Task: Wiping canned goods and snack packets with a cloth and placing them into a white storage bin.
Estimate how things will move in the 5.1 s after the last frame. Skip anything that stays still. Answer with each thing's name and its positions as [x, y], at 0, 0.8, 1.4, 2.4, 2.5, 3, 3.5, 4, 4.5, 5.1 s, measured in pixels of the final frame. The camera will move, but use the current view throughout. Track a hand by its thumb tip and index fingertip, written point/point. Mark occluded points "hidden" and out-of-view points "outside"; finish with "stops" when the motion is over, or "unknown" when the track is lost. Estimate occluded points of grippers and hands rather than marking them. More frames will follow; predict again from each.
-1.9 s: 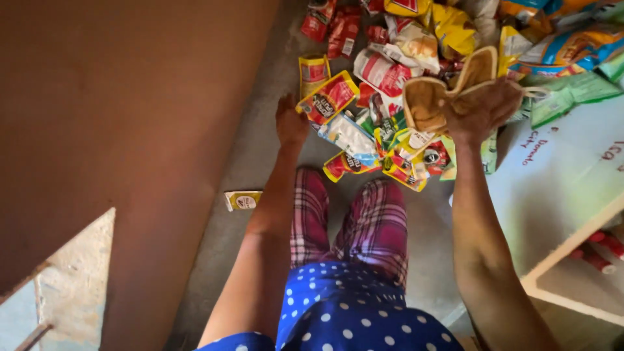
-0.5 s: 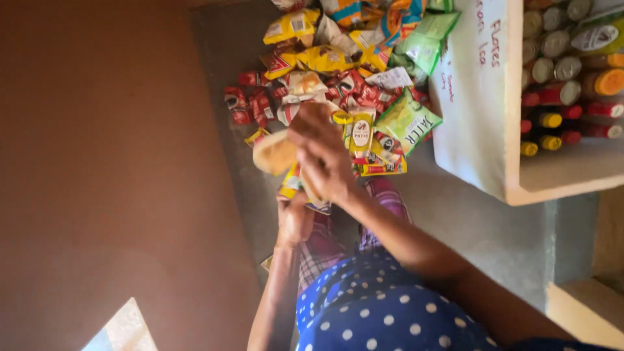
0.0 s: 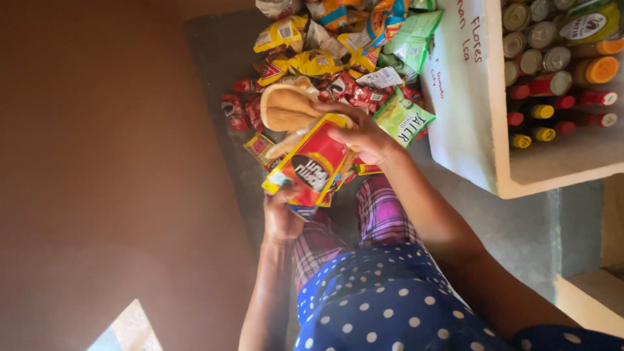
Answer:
tan cloth with cream trim: [291, 112] [351, 60] [416, 73] [411, 77] [424, 70] [392, 29] [366, 107] [348, 59] [353, 43] [326, 59]
red and yellow Datu Puti pouch: [312, 166] [332, 135] [344, 137] [444, 123] [467, 116] [467, 93] [304, 68] [336, 75] [381, 116] [371, 133]
left hand: [298, 192]/[296, 168] [340, 154]/[335, 141] [350, 147]/[338, 125] [431, 126]/[428, 118] [453, 117]/[449, 114] [446, 83]/[439, 79] [269, 80]/[269, 56] [364, 86]/[347, 70] [402, 128]/[388, 95] [351, 107]/[374, 103]
right hand: [339, 128]/[317, 110] [379, 92]/[377, 106] [443, 55]/[407, 48] [502, 56]/[474, 68] [539, 41]/[489, 35] [472, 116]/[453, 68] [403, 138]/[398, 136] [402, 72]/[402, 62] [398, 49]/[425, 1] [440, 35]/[377, 41]

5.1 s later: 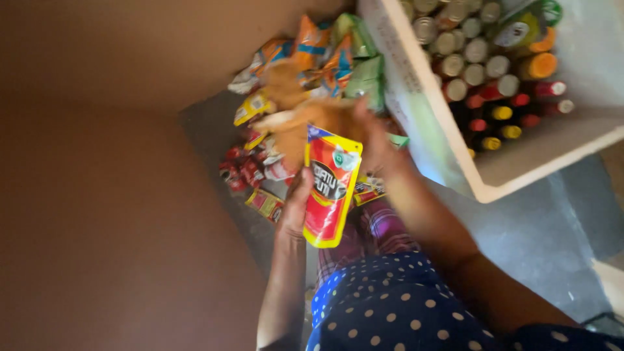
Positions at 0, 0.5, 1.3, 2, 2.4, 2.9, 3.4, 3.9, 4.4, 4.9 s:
tan cloth with cream trim: [300, 112] [309, 85] [293, 112] stops
red and yellow Datu Puti pouch: [329, 185] [291, 167] outside outside outside outside [549, 1] [546, 6] [544, 12] [553, 6]
olive-yellow fish sauce pouch: [517, 31] [517, 31] [517, 31] [517, 31] [517, 31] [532, 26] [531, 31] [507, 41] stops
left hand: [304, 171]/[327, 159] [274, 169]/[278, 157] [442, 14]/outside outside [500, 15]/[508, 11] outside [507, 11]/[507, 12] [502, 22]/[513, 18] [506, 28]/[513, 23] [512, 18]/outside
right hand: [360, 98]/[316, 111] [321, 127]/[312, 106] [488, 22]/[493, 11] [561, 14]/[562, 6] [547, 30]/[564, 9] [558, 27]/[564, 24] [559, 33]/[565, 25] [526, 40]/[531, 36] [525, 48]/[535, 39] [566, 20]/[576, 9]

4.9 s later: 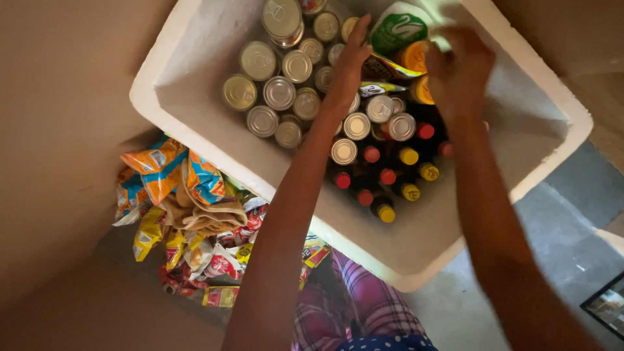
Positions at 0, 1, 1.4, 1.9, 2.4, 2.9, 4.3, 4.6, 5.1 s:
red and yellow Datu Puti pouch: [390, 68] [390, 68] [390, 68] [390, 68] [405, 70] [396, 82] hidden hidden [398, 88]
green and white swan pouch: [400, 29] [387, 31] [399, 28] [399, 28] [399, 28] [399, 28] [399, 28] [399, 28] [410, 29]
olive-yellow fish sauce pouch: [380, 89] [380, 89] [378, 89] [411, 91] [406, 98] [411, 103] [420, 106] stops
jar with orange lid: [414, 57] [414, 57] [414, 57] [414, 57] [414, 57] [414, 57] [431, 53] [435, 51] [423, 53]
jar with orange lid: [422, 90] [422, 90] [422, 90] [422, 90] [422, 90] [422, 90] [445, 80] [447, 76] [436, 82]
left hand: [371, 51]/[368, 17] [372, 85]/[366, 39] [357, 81]/[357, 73] [391, 79]/[394, 77] [391, 73]/[401, 59] [378, 70]/[384, 67] [419, 64]/[423, 43] [420, 51]/[425, 49] [392, 22]/[388, 7]
right hand: [429, 50]/[434, 37] [412, 23]/[411, 15] [396, 99]/[402, 77] [431, 101]/[427, 92] [424, 105]/[430, 97] [425, 110]/[430, 105] [448, 89]/[455, 72] [455, 81]/[461, 76] [452, 73]/[449, 62]

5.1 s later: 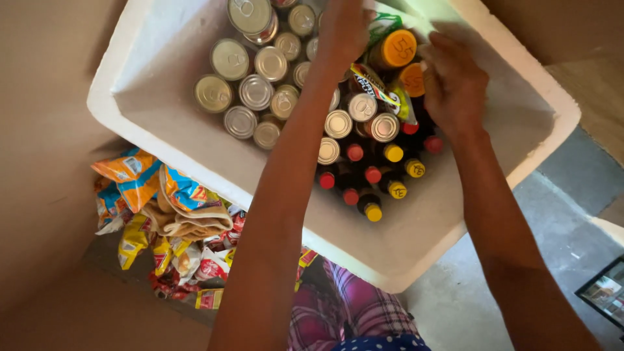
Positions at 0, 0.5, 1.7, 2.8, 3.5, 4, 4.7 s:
red and yellow Datu Puti pouch: [373, 86] [373, 86] [375, 92] [367, 82] [359, 83] stops
green and white swan pouch: [386, 21] [364, 44] [375, 42] [370, 60] [370, 60] [370, 60] hidden
left hand: [367, 14]/outside [358, 33]/[356, 27] [359, 80]/[367, 72] [349, 94]/[357, 43] [314, 105]/[303, 52] [167, 244]/[63, 255] [179, 334]/[145, 340]
right hand: [429, 69]/[425, 57] [409, 69]/[398, 35] [401, 52]/[401, 50] [390, 72]/[396, 59] [412, 75]/[416, 43] [153, 236]/[102, 220] [167, 267]/[150, 270]

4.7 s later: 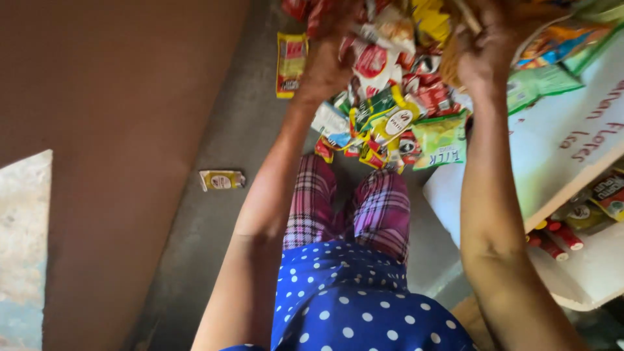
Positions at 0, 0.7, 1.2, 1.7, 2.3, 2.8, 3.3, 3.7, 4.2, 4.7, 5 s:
tan cloth with cream trim: [478, 44] [486, 46] [447, 105] [408, 78] [448, 76] [440, 81] [474, 32] [443, 59] [474, 77] [420, 58] [462, 61]
red and yellow Datu Puti pouch: [291, 64] [310, 67] [341, 84] [410, 117] [423, 74] [434, 52] [426, 92] [427, 114] [421, 78] [417, 74] [415, 72]
left hand: [348, 49]/[360, 2] [308, 81]/[299, 80] [341, 105]/[331, 81] [401, 141]/[403, 93] [409, 102]/[409, 54] [457, 37]/outside [428, 97]/[436, 72] [446, 111]/[435, 66] [412, 53]/[444, 48] [408, 61]/[424, 60] [408, 58]/[423, 55]
right hand: [463, 28]/[467, 4] [468, 62]/[490, 24] [462, 114]/[464, 105] [419, 54]/[420, 53] [487, 77]/[458, 48] [489, 48]/[479, 44] [495, 30]/[561, 18] [522, 32]/[496, 53] [549, 68]/[538, 45] [407, 102]/[406, 91] [493, 45]/[501, 29]

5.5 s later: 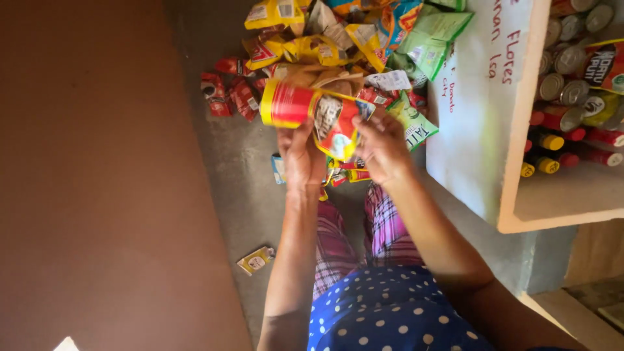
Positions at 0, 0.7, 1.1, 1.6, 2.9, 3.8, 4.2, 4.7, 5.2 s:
red and yellow Datu Puti pouch: [314, 115] [394, 84] [588, 9] outside outside hidden hidden hidden hidden
left hand: [302, 121]/[294, 107] [379, 102]/[375, 67] [531, 13]/outside outside outside outside outside [275, 135]/[238, 117] [254, 210]/[227, 211]
right hand: [354, 119]/[352, 108] [426, 103]/[430, 94] outside outside outside outside outside [313, 79]/[297, 62] [245, 189]/[232, 184]

